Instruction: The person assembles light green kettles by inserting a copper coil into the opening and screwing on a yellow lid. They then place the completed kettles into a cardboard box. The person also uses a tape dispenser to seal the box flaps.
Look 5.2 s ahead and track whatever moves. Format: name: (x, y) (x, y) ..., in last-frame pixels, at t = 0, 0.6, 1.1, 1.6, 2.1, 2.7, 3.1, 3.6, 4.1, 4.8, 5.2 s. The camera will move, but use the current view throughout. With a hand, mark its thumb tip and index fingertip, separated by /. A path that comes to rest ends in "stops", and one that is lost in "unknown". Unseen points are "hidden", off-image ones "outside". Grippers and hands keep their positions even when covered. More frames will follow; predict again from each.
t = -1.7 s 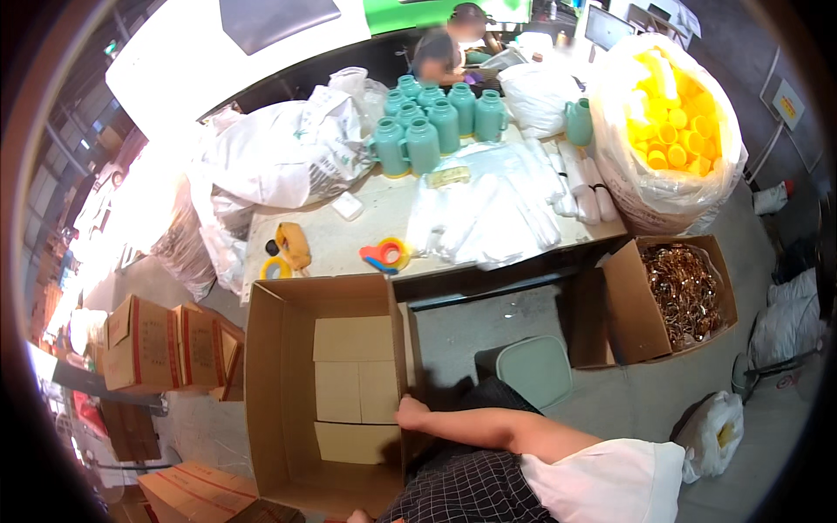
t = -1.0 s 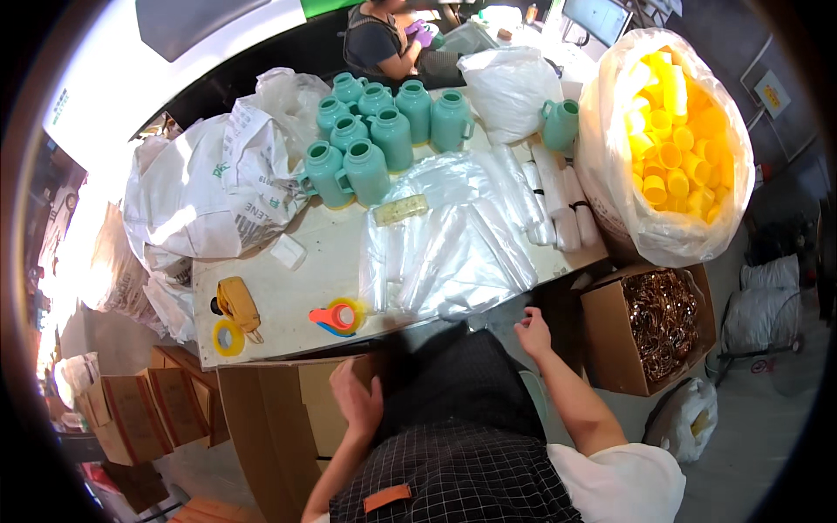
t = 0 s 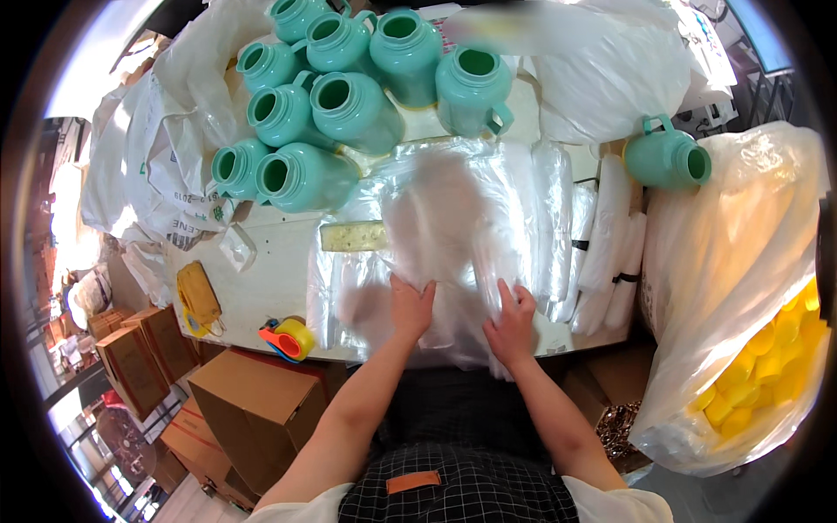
light green kettle: (307, 179) (308, 172) (273, 276) (237, 296) (220, 330) stops
light green kettle: (356, 111) (353, 109) (319, 191) (269, 269) (255, 312) stops
light green kettle: (239, 170) (239, 170) (239, 170) (239, 170) (259, 186) (228, 264) stops
light green kettle: (285, 115) (285, 115) (285, 115) (285, 115) (287, 131) (271, 228) stops
light green kettle: (268, 65) (268, 65) (268, 65) (268, 65) (268, 65) (268, 65) (268, 82) (249, 153) (242, 157) stops
light green kettle: (340, 43) (340, 43) (340, 43) (340, 43) (340, 43) (340, 43) (317, 115) (312, 176) stops
light green kettle: (298, 17) (298, 17) (298, 17) (298, 17) (298, 17) (298, 17) (298, 17) (298, 17) (308, 34) (273, 99) (273, 99)
light green kettle: (405, 55) (405, 55) (405, 55) (405, 55) (405, 55) (405, 55) (405, 55) (405, 55) (365, 123) (366, 108) (366, 108)
light green kettle: (473, 89) (473, 89) (473, 89) (473, 89) (473, 89) (473, 89) (473, 89) (473, 89) (473, 89) (574, 184) (594, 233)
left hand: (434, 286)/(403, 274) (313, 186)/(269, 158) (242, 323)/(208, 303) (218, 312)/(199, 290) (257, 217)/(253, 178) (222, 210)/(207, 167) (262, 95)/(256, 61) (240, 150)/(240, 102) (288, 41)/(290, 17) (271, 176)/(260, 126) (436, 404)/(445, 384)
right hand: (490, 318)/(501, 283) (350, 145)/(357, 81) (279, 225)/(268, 172) (242, 302)/(217, 275) (267, 155)/(276, 111) (288, 75)/(294, 23) (300, 124)/(299, 87) (325, 104)/(323, 48) (334, 124)/(333, 83) (623, 242)/(619, 235) (637, 251)/(662, 236)

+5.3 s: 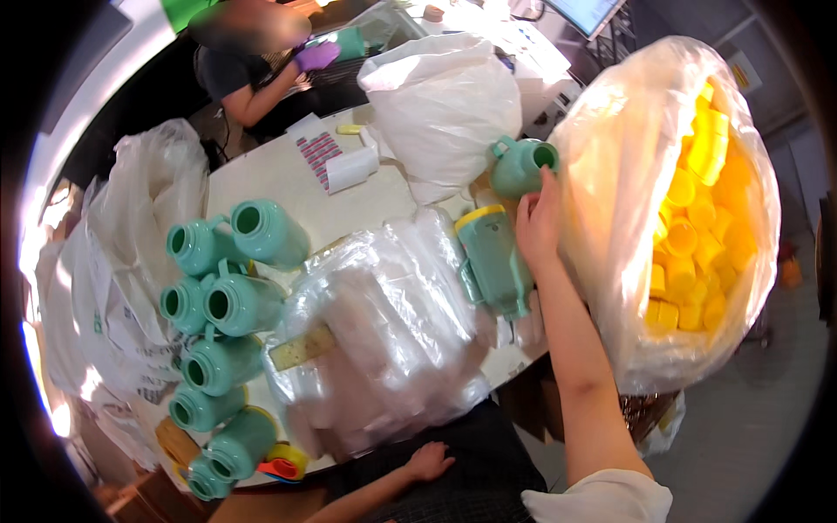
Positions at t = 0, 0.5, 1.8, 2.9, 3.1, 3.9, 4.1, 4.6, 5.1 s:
open cardboard box: (275, 506) (275, 506) outside outside outside outside outside stops
light green kettle: (494, 259) (494, 259) (494, 259) (494, 259) (494, 259) (438, 277) (433, 274) (450, 294) (475, 435)
light green kettle: (523, 166) (536, 178) (493, 269) stops
left hand: (452, 461)/(445, 445) (471, 438)/(466, 435) outside outside (367, 519)/(346, 522) (372, 503)/(354, 509) (398, 479)/(381, 483) (448, 425)/(441, 415) (401, 465)/(392, 442)
right hand: (528, 203)/(543, 177) (550, 205)/(556, 200) outside (381, 491)/(374, 483) (379, 489)/(376, 473) (459, 353)/(493, 329) (461, 351)/(490, 322) (478, 364)/(497, 338) (524, 427)/(512, 395)

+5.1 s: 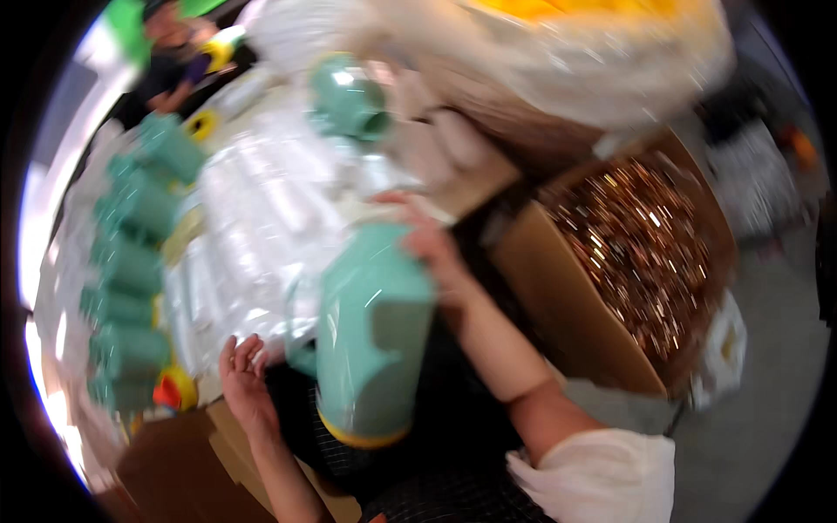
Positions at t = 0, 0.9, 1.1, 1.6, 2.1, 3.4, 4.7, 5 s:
light green kettle: (373, 333) (367, 429) (368, 426) (367, 426) (350, 441) (354, 443) (264, 369) (351, 400)
copper ring: hidden hidden hidden (617, 192) (317, 371) (352, 421) (337, 389) hidden
yellow lid: hidden hidden hidden hidden hidden hidden (416, 362) (384, 463)
left hand: (240, 361)/(243, 333) (291, 383)/(302, 354) (290, 377)/(304, 352) (284, 382)/(302, 361) (295, 386)/(287, 348) (311, 397)/(317, 382) (287, 410)/(267, 394) (320, 437)/(311, 411)
right hand: (401, 260)/(379, 212) (604, 222)/(604, 229) (597, 227)/(597, 228) (642, 196)/(635, 193) (349, 383)/(336, 384) (323, 374)/(318, 368) (406, 353)/(388, 269) (426, 386)/(417, 350)

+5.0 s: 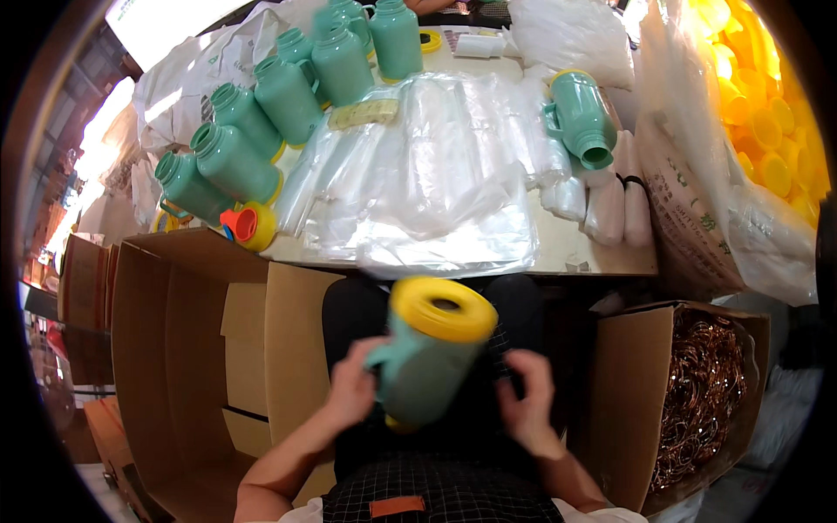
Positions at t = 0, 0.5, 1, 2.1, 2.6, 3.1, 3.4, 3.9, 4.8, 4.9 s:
light green kettle: (429, 353) (464, 364) (461, 361) (459, 361) (459, 361) (229, 367) (281, 474) hidden hidden hidden
light green kettle: (582, 118) (582, 118) (582, 118) (582, 118) (582, 118) (582, 118) (582, 118) (593, 124) (435, 383) (434, 380)
yellow lid: (399, 421) (396, 406) (395, 404) (393, 415) (393, 415) (273, 452) hidden hidden hidden hidden
clear plastic bag: (445, 209) (449, 198) (452, 204) (478, 228) (492, 297) (221, 351) hidden hidden hidden hidden
left hand: (368, 363)/(386, 338) (466, 244)/(462, 220) (419, 198)/(430, 163) (456, 241)/(465, 255) (441, 295)/(435, 272) (221, 416)/(199, 392) (272, 465)/(273, 458) (240, 350)/(231, 324) (439, 312)/(440, 288) (431, 311)/(436, 289)
right hand: (495, 384)/(513, 351) (472, 294)/(476, 286) (456, 289)/(464, 273) (493, 262)/(497, 258) (550, 320)/(547, 329) (323, 467)/(302, 435) (393, 317)/(398, 289) (593, 164)/(629, 160) (706, 364)/(702, 366) (719, 359)/(714, 358)

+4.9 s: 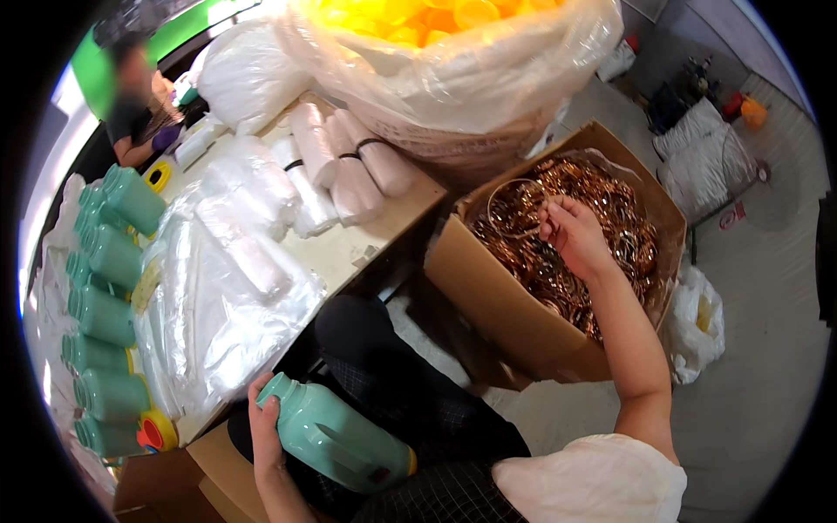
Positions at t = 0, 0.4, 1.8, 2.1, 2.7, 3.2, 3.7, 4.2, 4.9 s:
light green kettle: (335, 438) (318, 444) (306, 391) (308, 390) (245, 398) (244, 415) (306, 420) (313, 418) (292, 436)
copper ring: (518, 208) (285, 379) hidden hidden hidden hidden hidden hidden hidden
copper ring: (518, 208) (285, 379) hidden hidden (317, 414) hidden hidden hidden hidden
yellow lid: hidden hidden hidden hidden (439, 38) (333, 444) (302, 487) (305, 485) outside
clear plastic bag: hidden hidden hidden hidden (224, 298) (224, 298) (215, 313) (273, 322) (295, 412)
left hand: (271, 398)/(272, 375) (247, 406)/(252, 369) (295, 427)/(298, 411) (289, 423)/(283, 406) (266, 435)/(251, 422) (256, 455)/(238, 441) (192, 305)/(185, 299) (253, 357)/(264, 364) (322, 480)/(303, 476)
right hand: (550, 204)/(544, 207) (297, 344)/(284, 343) (304, 419)/(284, 335) (337, 145)/(336, 99) (454, 40)/(480, 23) (343, 446)/(334, 426) (298, 363)/(286, 343) (300, 288)/(311, 287) (377, 458)/(353, 426)

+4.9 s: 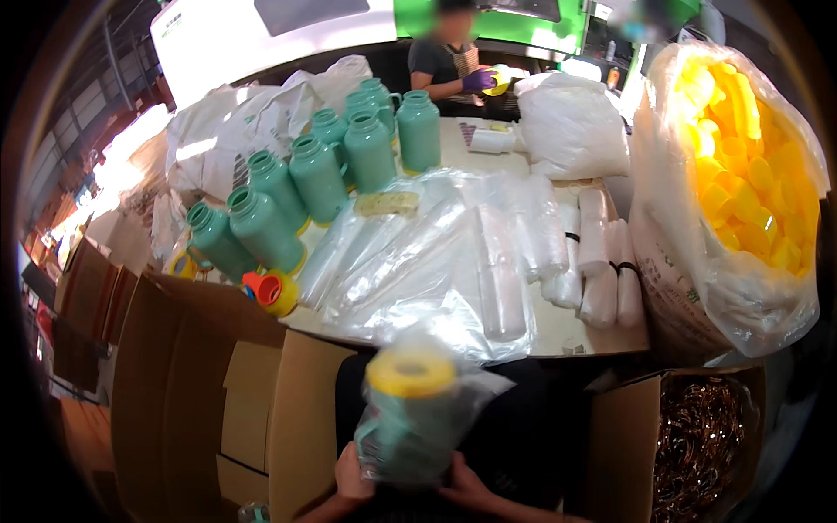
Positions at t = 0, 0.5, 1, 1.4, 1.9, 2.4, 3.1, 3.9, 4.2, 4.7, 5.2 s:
light green kettle: (264, 230) (264, 230) (264, 230) (266, 235) (379, 400) (435, 439) (438, 445) (429, 453) (433, 464) (470, 409) (458, 430)
light green kettle: (412, 418) (216, 468) (240, 498) (240, 498) (240, 498) (240, 498) (240, 498) (240, 498) (240, 498) hidden hidden
copper ring: hidden hidden hidden hidden hidden hidden (511, 366) (429, 432) (434, 453) hidden hidden
yellow lid: (244, 499) (184, 494) (225, 516) (225, 516) (225, 516) (225, 516) (225, 516) (225, 516) (225, 516) hidden hidden
clear plastic bag: (421, 403) (221, 460) (242, 492) (242, 492) (242, 492) (242, 492) (242, 492) (242, 492) (242, 492) hidden hidden
left hand: (380, 459)/(366, 441) (211, 469)/(214, 460) (209, 405)/(200, 382) (255, 198)/(250, 198) (343, 341)/(346, 322) (462, 387)/(461, 361) (427, 372)/(438, 350) (406, 425)/(407, 388) (410, 414)/(427, 404) (431, 423)/(438, 408) (422, 444)/(427, 414)
right hand: (434, 483)/(445, 448) (344, 501)/(327, 475) (404, 454)/(403, 441) (424, 434)/(424, 423) (502, 446)/(506, 440) (683, 412)/(686, 411) (521, 388)/(527, 376) (460, 420)/(459, 411) (445, 410)/(439, 402) (482, 469)/(528, 425) (696, 158)/(690, 148)

